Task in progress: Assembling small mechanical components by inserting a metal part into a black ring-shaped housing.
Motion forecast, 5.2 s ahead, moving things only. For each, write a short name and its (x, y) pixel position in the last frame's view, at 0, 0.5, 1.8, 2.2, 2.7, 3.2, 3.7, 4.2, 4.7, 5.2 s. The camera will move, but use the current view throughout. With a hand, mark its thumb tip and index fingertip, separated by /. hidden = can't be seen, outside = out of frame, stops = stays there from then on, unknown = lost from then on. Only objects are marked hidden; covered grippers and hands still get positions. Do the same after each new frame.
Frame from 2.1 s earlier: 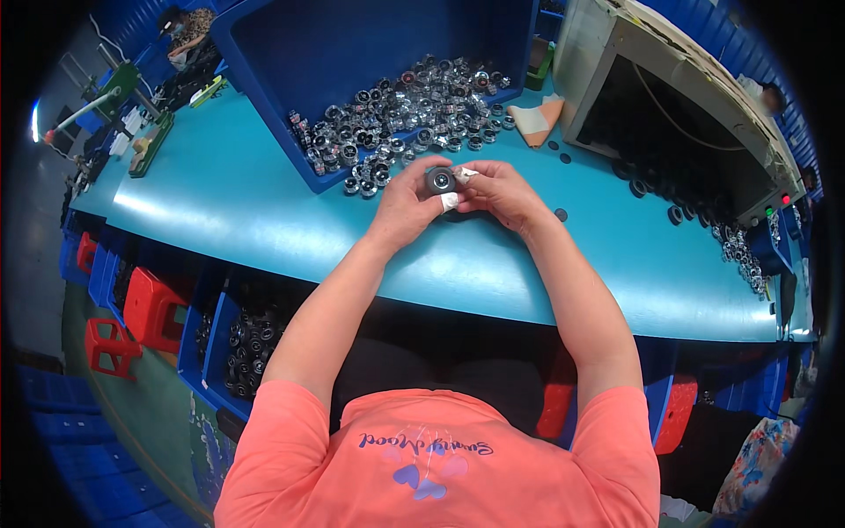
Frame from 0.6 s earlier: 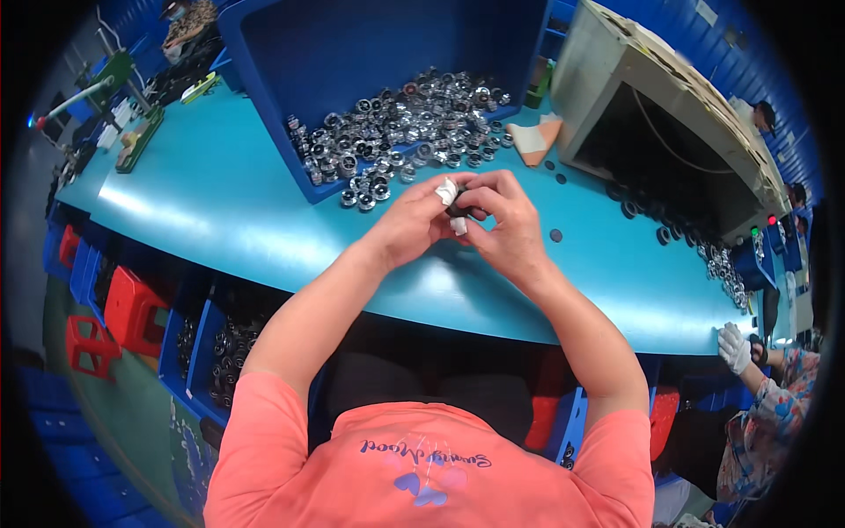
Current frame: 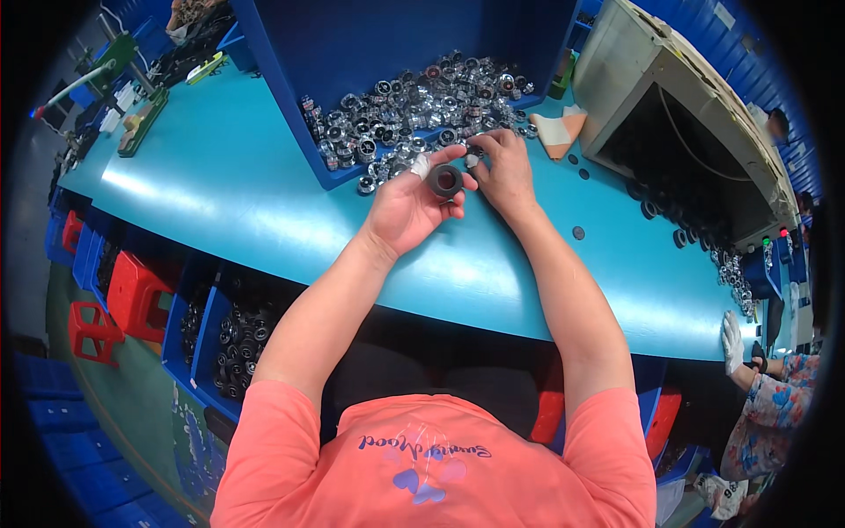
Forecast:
black rubber ring: (445, 181) (442, 180) (440, 174) (444, 176) (451, 183) (455, 185) (456, 187) (435, 173) (424, 174) (427, 174)
chrome metal hub: (475, 152) (481, 162) (469, 181) (470, 178) (462, 184) (462, 187) hidden hidden hidden hidden
left hand: (422, 156)/(461, 151) (425, 158)/(458, 156) (422, 158)/(449, 154) (427, 159)/(452, 157) (436, 163)/(460, 170) (442, 166)/(462, 168) (452, 180)/(458, 165) (436, 175)/(443, 160) (423, 168)/(431, 160) (432, 176)/(441, 156)
right hand: (474, 162)/(471, 142) (475, 166)/(477, 155) (463, 195)/(471, 172) (462, 194)/(472, 168) (460, 198)/(469, 177) (465, 198)/(466, 182) (460, 193)/(461, 171) (446, 187)/(446, 175) (441, 187)/(436, 182) (445, 186)/(446, 176)

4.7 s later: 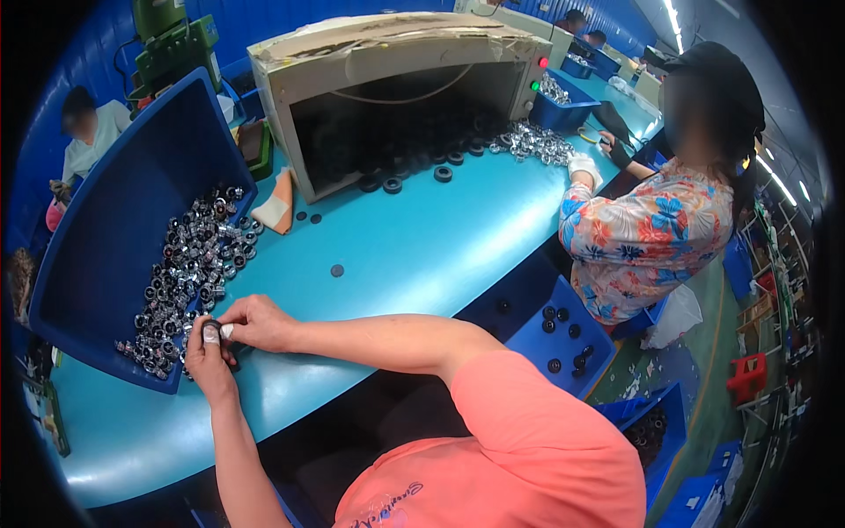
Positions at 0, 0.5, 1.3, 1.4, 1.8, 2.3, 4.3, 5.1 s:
black rubber ring: (213, 330) (213, 329) (243, 314) (240, 315) (235, 319) (229, 315) (184, 426) hidden
chrome metal hub: hidden hidden hidden hidden hidden (231, 314) (184, 426) hidden
left hand: (210, 326)/(211, 315) (218, 327)/(213, 307) (249, 330)/(229, 303) (249, 329)/(228, 303) (247, 327)/(225, 304) (248, 323)/(226, 300) (186, 440)/(179, 422) outside
right hand: (225, 330)/(223, 328) (227, 327)/(224, 319) (242, 316)/(238, 308) (239, 318)/(235, 309) (237, 319)/(233, 309) (237, 307)/(231, 304) (231, 297)/(224, 285) (240, 302)/(237, 291)

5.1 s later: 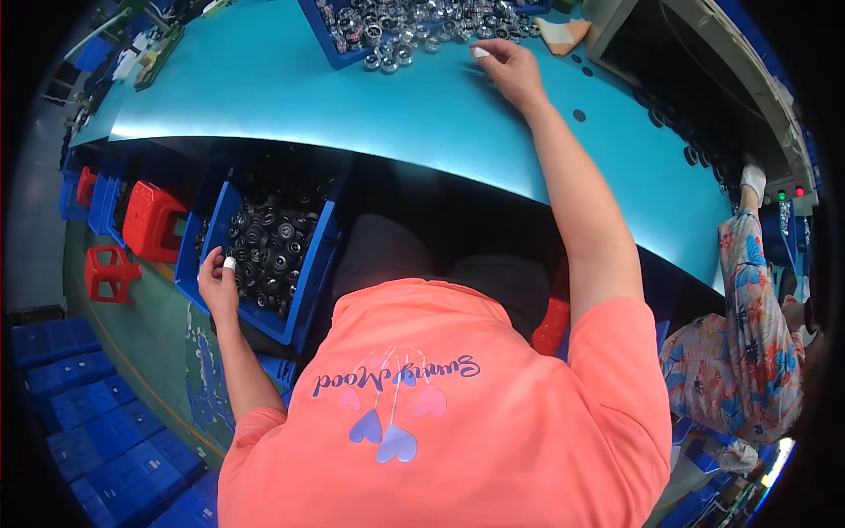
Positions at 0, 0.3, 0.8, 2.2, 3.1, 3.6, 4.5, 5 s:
orange and white cloth: (562, 34) (562, 34) (562, 34) (562, 34) (562, 32) outside hidden hidden
pile of chrome metal hubs: (422, 24) (422, 24) (440, 21) (444, 22) (469, 20) stops
left hand: (227, 265)/(218, 249) (277, 176)/(266, 150) (401, 4)/outside (392, 15)/(355, 3) (436, 17)/outside (439, 15)/outside (457, 25)/(463, 3) (455, 26)/(460, 10)
right hand: (472, 57)/(474, 50) (474, 54)/(476, 49) (472, 60)/(470, 56) (478, 24)/(479, 5) (556, 37)/(563, 33) outside (586, 19)/(579, 9) (548, 33)/(545, 23)

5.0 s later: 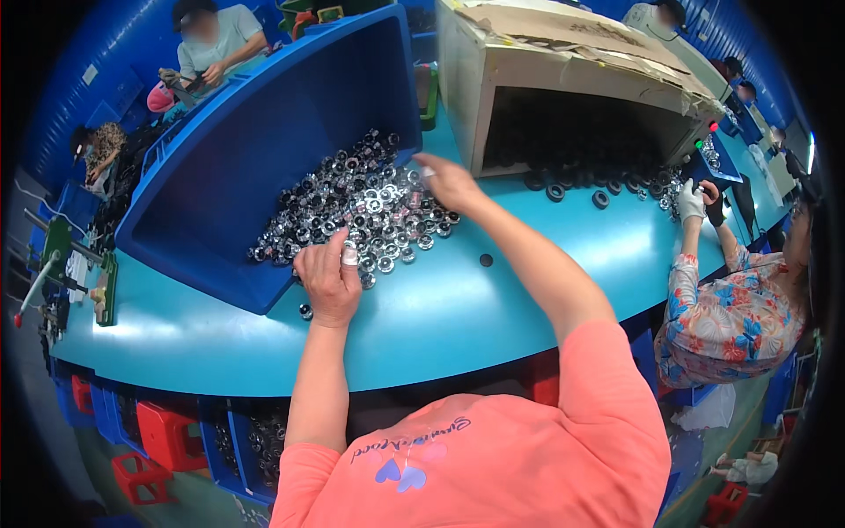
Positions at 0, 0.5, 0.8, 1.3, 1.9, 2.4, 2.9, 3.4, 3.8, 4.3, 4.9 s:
black rubber ring: hidden hidden hidden hidden hidden hidden hidden hidden (498, 175) (504, 182) (449, 207)
left hand: (349, 250)/(345, 231) (342, 250)/(339, 231) (357, 254)/(356, 234) (408, 280)/(417, 266) (396, 278)/(403, 262) (405, 284)/(411, 268) (392, 275)/(407, 255) (393, 274)/(411, 253) (397, 271)/(411, 253) (414, 268)/(426, 249) (416, 266)/(409, 229)
right hand: (429, 174)/(423, 159) (453, 218)/(434, 205) (505, 158)/(496, 149) (477, 89)/(482, 81) (510, 74)/(518, 68) (506, 68)/(516, 61) (478, 94)/(484, 78) (510, 184)/(504, 171) (502, 197)/(502, 170) (508, 189)/(510, 171) (449, 216)/(447, 195)

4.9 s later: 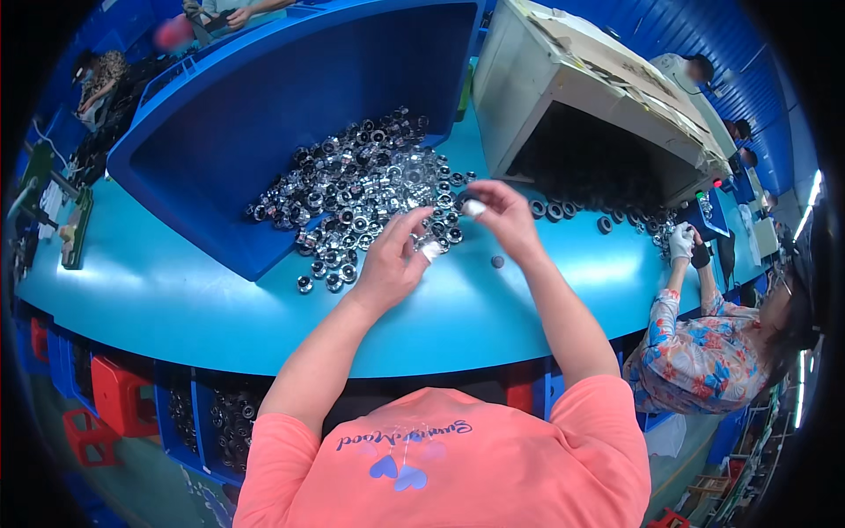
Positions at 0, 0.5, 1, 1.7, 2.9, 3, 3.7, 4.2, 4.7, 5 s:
black rubber ring: (467, 202) (414, 235) (409, 238) (403, 231) stops
chrome metal hub: hidden hidden (470, 186) (435, 219) (431, 224) (430, 225) (428, 227) stops
left hand: (430, 256)/(431, 217) (425, 252)/(419, 218) (426, 253)/(412, 222) (381, 224)/(411, 213) (373, 223)/(395, 202) (373, 224)/(395, 202) (371, 223)/(391, 219) (373, 220)/(394, 221) (375, 223)/(396, 209) (377, 226)/(397, 208)
right hand: (467, 212)/(467, 190) (466, 190)/(459, 173) (468, 196)/(464, 180) (432, 233)/(434, 208) (431, 239)/(431, 213) (430, 238)/(429, 214) (428, 243)/(426, 219) stops

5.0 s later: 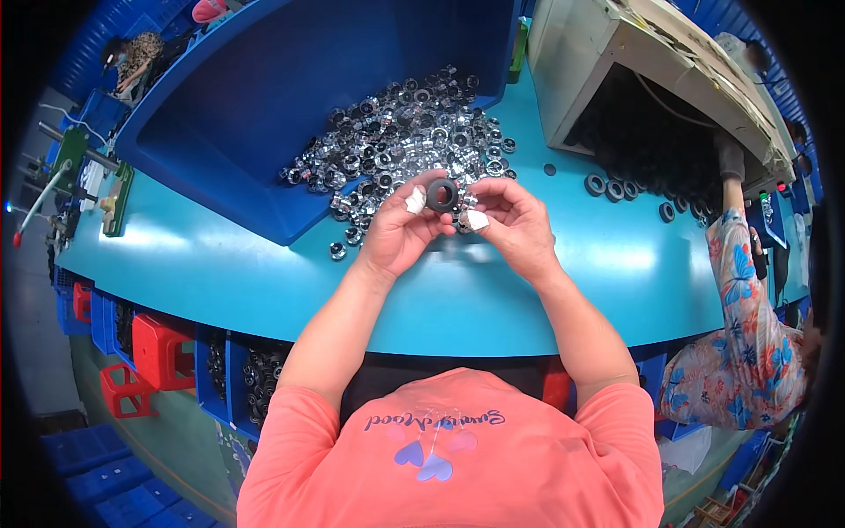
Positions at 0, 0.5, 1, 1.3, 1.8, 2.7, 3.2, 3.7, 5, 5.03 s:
black rubber ring: (441, 194) (440, 193) (440, 193) (441, 194) (450, 201) (460, 206) (461, 208) (441, 195) (456, 202) (456, 202)
chrome metal hub: (469, 201) (469, 201) (469, 201) (467, 201) (465, 204) hidden hidden (503, 193) (470, 206) (470, 206)
left hand: (416, 193)/(440, 174) (412, 191)/(439, 173) (414, 192)/(438, 172) (414, 193)/(439, 174) (434, 201)/(451, 180) (446, 205)/(459, 200) (451, 213)/(460, 209) (429, 194)/(445, 192) (448, 209)/(450, 199) (450, 209)/(451, 198)
right hand: (468, 218)/(471, 190) (467, 219)/(471, 191) (467, 218)/(470, 191) (467, 218)/(470, 193) (464, 219)/(469, 193) (457, 227)/(463, 218) (463, 226)/(467, 222) (487, 211)/(480, 171) (469, 221)/(473, 196) (469, 220)/(474, 197)

